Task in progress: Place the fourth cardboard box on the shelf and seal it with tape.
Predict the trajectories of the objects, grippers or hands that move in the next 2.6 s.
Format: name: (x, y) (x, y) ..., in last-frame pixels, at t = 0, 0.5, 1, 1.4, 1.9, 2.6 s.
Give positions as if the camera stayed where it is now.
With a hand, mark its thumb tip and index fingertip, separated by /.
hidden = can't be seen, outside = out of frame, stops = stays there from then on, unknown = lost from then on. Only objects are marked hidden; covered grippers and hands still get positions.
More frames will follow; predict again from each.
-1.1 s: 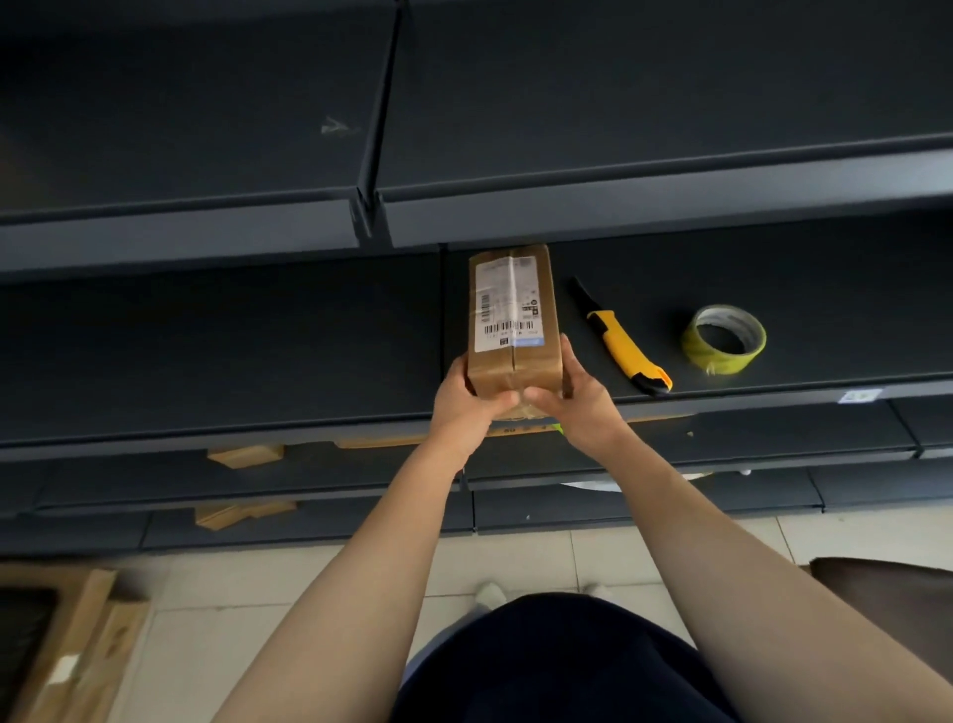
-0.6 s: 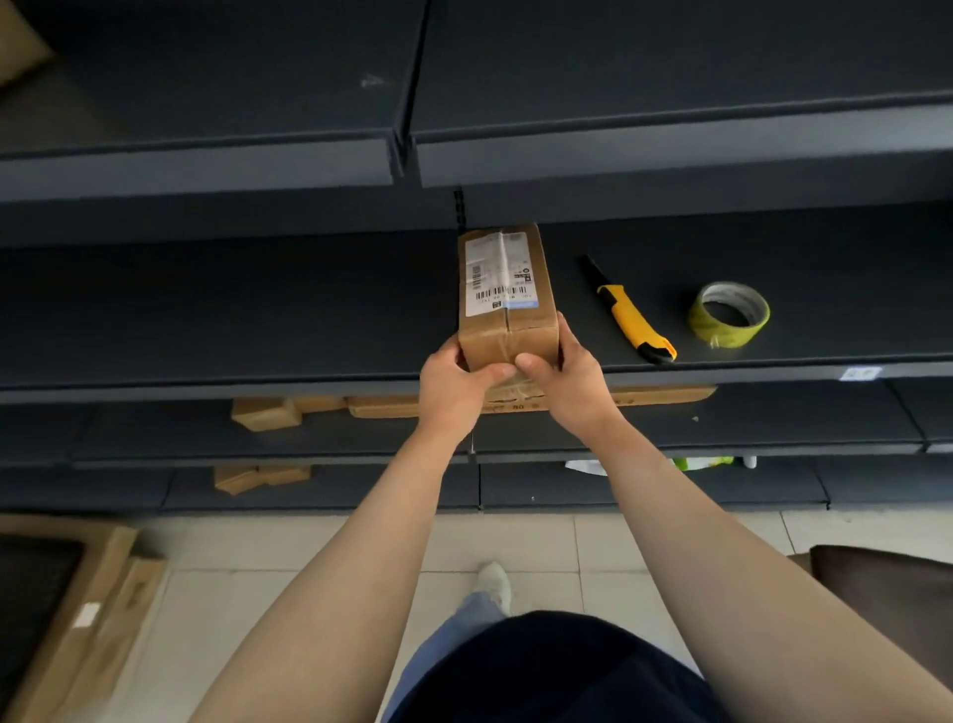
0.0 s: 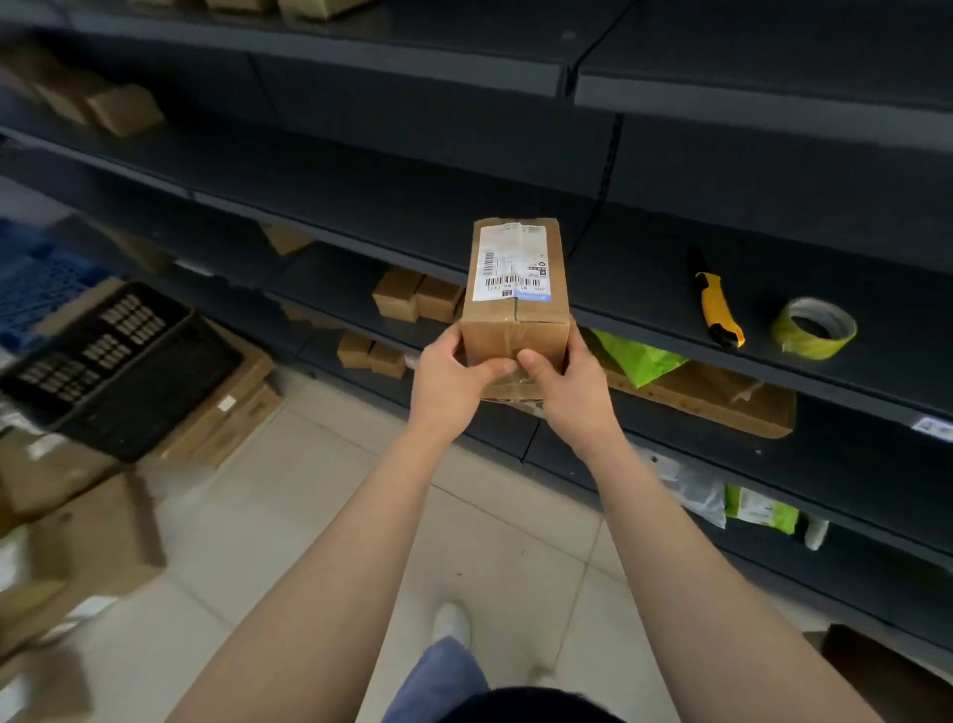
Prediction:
brown cardboard box with white shipping label: (515, 303) (203, 219) (136, 37) outside outside outside
left hand: (515, 360)/(489, 320) (204, 291)/(175, 235) (145, 114)/(113, 55) outside outside outside
right hand: (521, 351)/(554, 313) (212, 271)/(261, 215) (151, 93)/(196, 32) outside outside outside

